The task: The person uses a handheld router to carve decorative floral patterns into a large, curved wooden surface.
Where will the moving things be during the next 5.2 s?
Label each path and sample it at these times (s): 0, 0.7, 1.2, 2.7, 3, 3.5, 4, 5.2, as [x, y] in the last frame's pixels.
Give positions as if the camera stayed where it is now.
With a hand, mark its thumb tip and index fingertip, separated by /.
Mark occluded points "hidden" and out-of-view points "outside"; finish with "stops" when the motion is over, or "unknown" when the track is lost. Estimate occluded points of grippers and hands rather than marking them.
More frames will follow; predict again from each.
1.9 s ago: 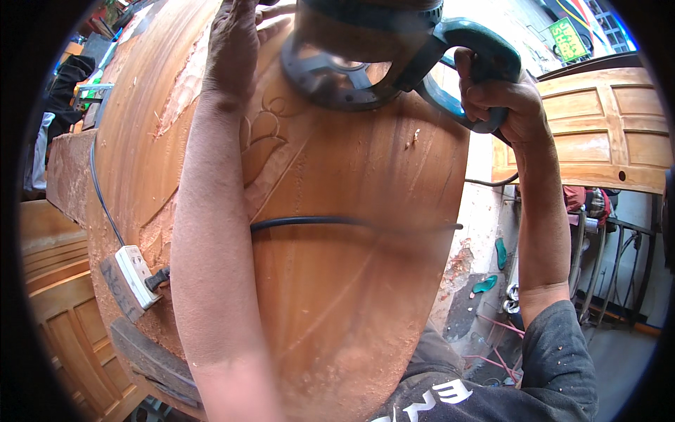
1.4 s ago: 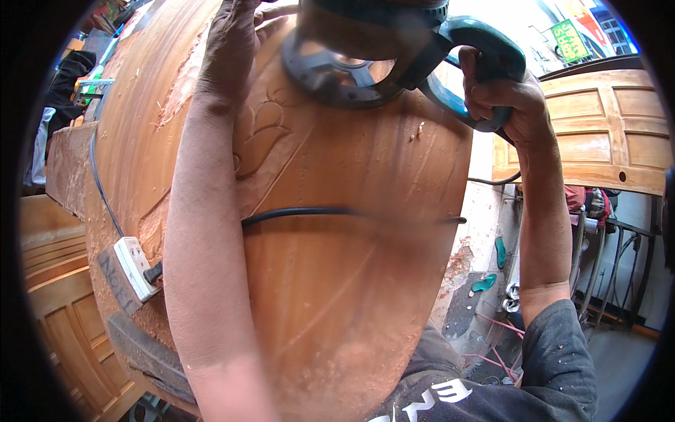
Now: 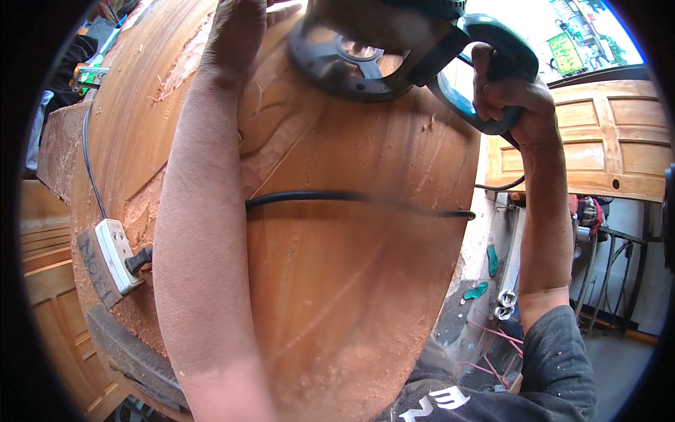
teal handheld wood router: [388, 30] [383, 19] [381, 16] [372, 11] stops
right hand: [496, 91]/[473, 68] [489, 87]/[471, 63] [488, 83]/[470, 59] [482, 74]/[462, 50] [482, 73]/[461, 50] [480, 69]/[461, 49] [480, 69]/[459, 50] [484, 69]/[465, 49]

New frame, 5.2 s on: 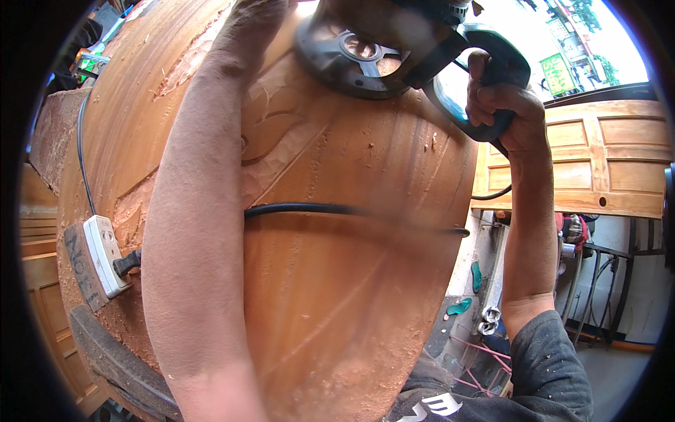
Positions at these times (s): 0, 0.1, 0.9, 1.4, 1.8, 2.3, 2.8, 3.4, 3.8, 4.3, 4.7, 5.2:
teal handheld wood router: [390, 27] [390, 27] [397, 30] [400, 30] [403, 30] [405, 29] [407, 31] [405, 30] [403, 33] [392, 35] [395, 35] [403, 42]
right hand: [488, 93]/[471, 72] [488, 94]/[471, 73] [492, 97]/[476, 75] [491, 91]/[478, 73] [493, 97]/[479, 75] [496, 97]/[482, 74] [497, 92]/[480, 73] [494, 97]/[479, 75] [492, 103]/[474, 77] [487, 99]/[469, 76] [488, 102]/[471, 79] [490, 115]/[473, 87]

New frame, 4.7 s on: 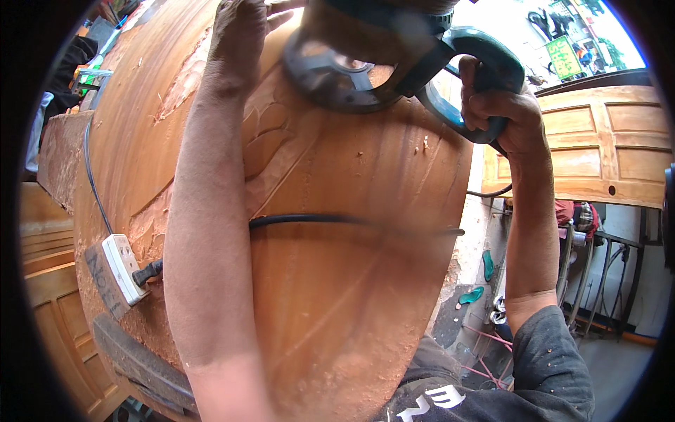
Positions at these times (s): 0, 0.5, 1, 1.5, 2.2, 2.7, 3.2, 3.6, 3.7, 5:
teal handheld wood router: [378, 40] [385, 46] [378, 54] [384, 60] [380, 70] [376, 73] [375, 76] [375, 76] [372, 75] [373, 82]
left hand: outside outside outside outside outside outside outside outside outside [200, 10]/outside
right hand: [479, 101]/[461, 77] [482, 113]/[464, 85] [476, 110]/[455, 82] [480, 116]/[461, 87] [484, 120]/[465, 93] [485, 123]/[465, 95] [485, 129]/[465, 100] [485, 131]/[464, 101] [485, 130]/[462, 99] [484, 139]/[461, 104]

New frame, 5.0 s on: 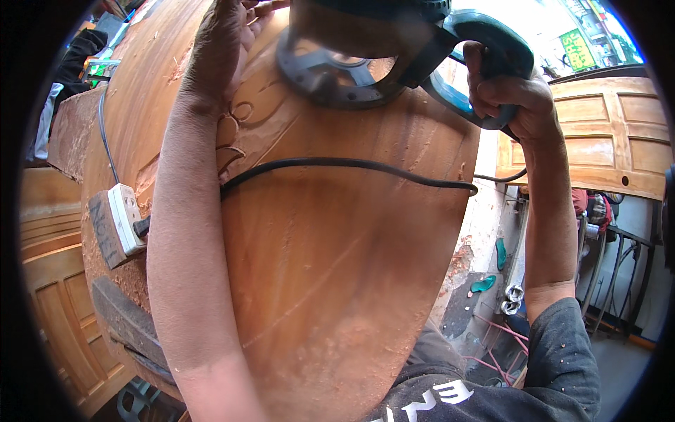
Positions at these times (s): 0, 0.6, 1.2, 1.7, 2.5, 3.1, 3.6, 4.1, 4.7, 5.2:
teal handheld wood router: [373, 36] [359, 40] [352, 46] [350, 48] [343, 52] [346, 47] [352, 40] [370, 30] [395, 37] [356, 34]
right hand: [489, 89]/[464, 59] [484, 95]/[458, 60] [478, 93]/[456, 67] [478, 96]/[455, 65] [474, 94]/[451, 66] [473, 96]/[451, 67] [480, 98]/[457, 70] [502, 86]/[479, 60] [537, 49]/[515, 27] [490, 75]/[466, 54]

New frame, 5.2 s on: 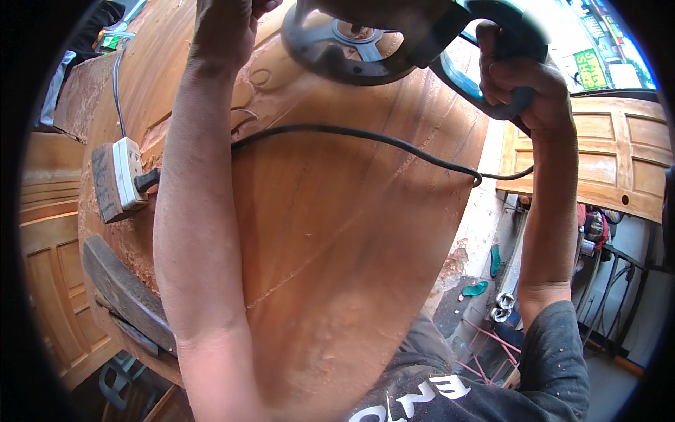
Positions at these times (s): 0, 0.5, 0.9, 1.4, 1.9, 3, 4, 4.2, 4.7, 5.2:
teal handheld wood router: [385, 19] [388, 22] [387, 25] [383, 26] [379, 28] [372, 29] [369, 31] [357, 33] [369, 44] [370, 44]
right hand: [503, 71]/[483, 51] [500, 85]/[479, 61] [498, 84]/[476, 63] [492, 80]/[471, 59] [489, 85]/[469, 61] [485, 83]/[462, 58] [484, 81]/[460, 56] [481, 78]/[456, 56] [486, 81]/[460, 56] [486, 82]/[463, 58]

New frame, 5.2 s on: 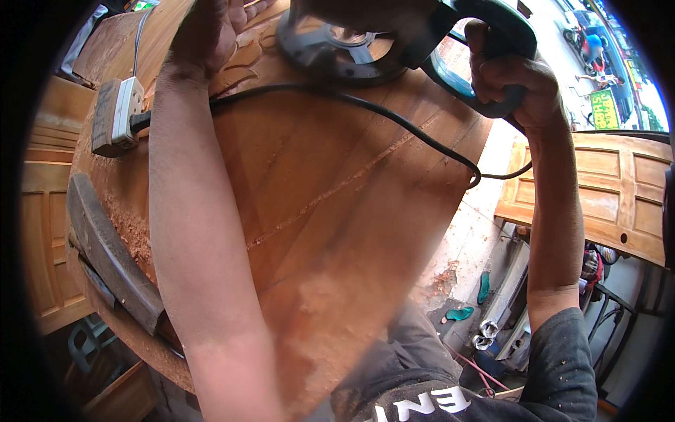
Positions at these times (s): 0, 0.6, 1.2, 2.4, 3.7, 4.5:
teal handheld wood router: [378, 21] [370, 16] [365, 13] outside [366, 4] [356, 7]
right hand: [492, 72]/[470, 49] [491, 71]/[467, 49] [489, 68]/[463, 50] [512, 71]/[492, 46] [482, 67]/[461, 46] [475, 66]/[455, 44]

